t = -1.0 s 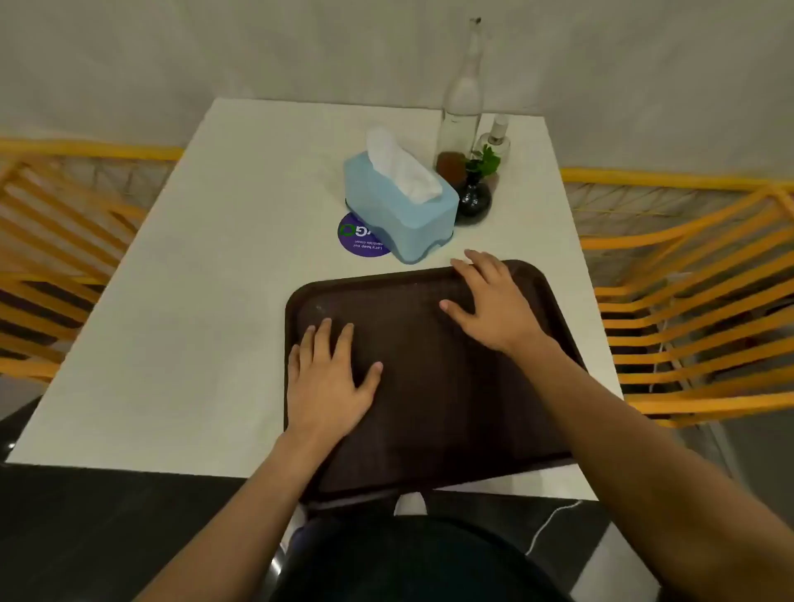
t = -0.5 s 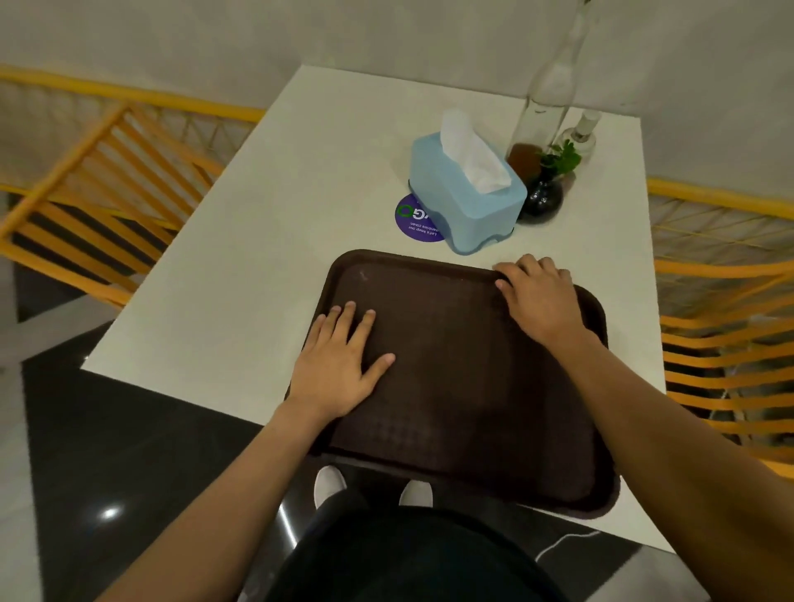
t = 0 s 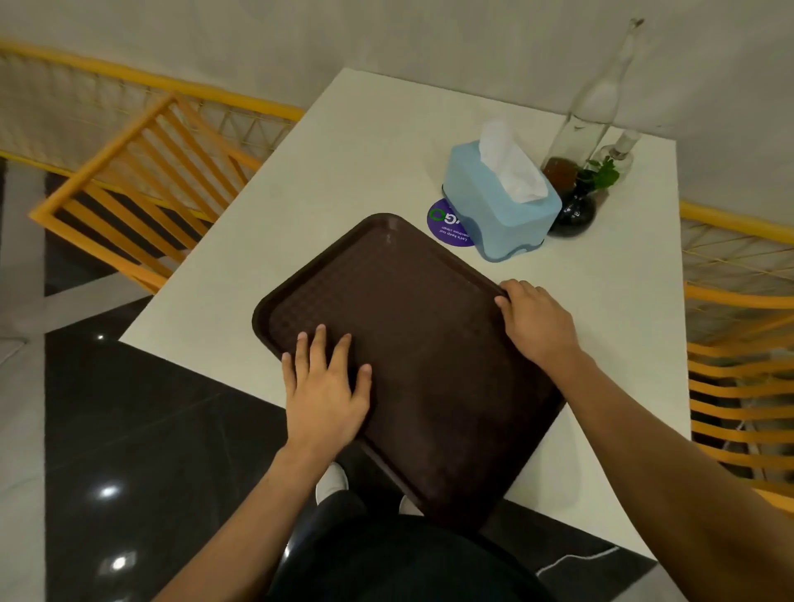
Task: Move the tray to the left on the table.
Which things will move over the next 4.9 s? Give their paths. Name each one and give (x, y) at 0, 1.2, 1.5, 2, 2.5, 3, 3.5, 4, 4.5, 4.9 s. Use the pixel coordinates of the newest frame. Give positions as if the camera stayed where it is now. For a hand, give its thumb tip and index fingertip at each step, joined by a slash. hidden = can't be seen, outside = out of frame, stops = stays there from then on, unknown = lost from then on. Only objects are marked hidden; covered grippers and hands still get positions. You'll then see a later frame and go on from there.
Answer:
dark brown tray: (416, 360) (342, 310) (328, 306) (317, 290) (328, 257) (337, 235) (334, 243) (331, 245) (316, 237) (314, 219)
left hand: (365, 365)/(346, 335) (235, 310)/(226, 279) (215, 296)/(215, 266) (211, 260)/(214, 237) (233, 212)/(239, 196) (246, 186)/(254, 170) (238, 198)/(246, 178) (237, 200)/(243, 181) (249, 182)/(258, 160) (374, 167)/(380, 132)
right hand: (501, 295)/(504, 289) (410, 295)/(432, 287) (387, 291)/(405, 272) (378, 289)/(399, 269) (389, 250)/(408, 234) (392, 225)/(414, 214) (384, 235)/(407, 222) (384, 236)/(405, 222) (385, 230)/(409, 225) (470, 207)/(507, 190)

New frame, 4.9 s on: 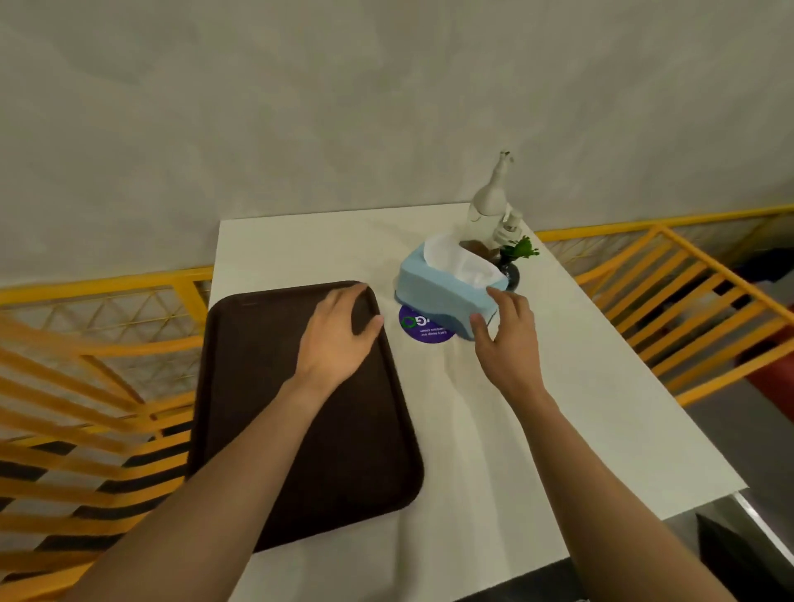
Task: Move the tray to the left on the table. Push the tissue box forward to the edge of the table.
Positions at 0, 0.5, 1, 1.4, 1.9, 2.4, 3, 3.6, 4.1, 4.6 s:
light blue tissue box: (450, 288) (451, 289) (442, 283) (414, 264) (375, 245) (302, 248) (268, 245) (261, 223) (259, 215) (259, 214)
left hand: (379, 316)/(360, 282) (447, 300)/(394, 252) (433, 292)/(396, 252) (405, 270)/(369, 236) (363, 252)/(332, 229) (288, 258)/(251, 235) (242, 255)/(222, 235) (227, 234)/(212, 210) (225, 224)/(213, 204) (225, 223)/(211, 204)
right hand: (474, 314)/(492, 289) (468, 312)/(504, 270) (462, 305)/(496, 266) (431, 286)/(459, 246) (393, 258)/(412, 226) (322, 253)/(332, 223) (291, 250)/(307, 224) (285, 224)/(299, 202) (286, 214)/(301, 196) (285, 215)/(299, 194)

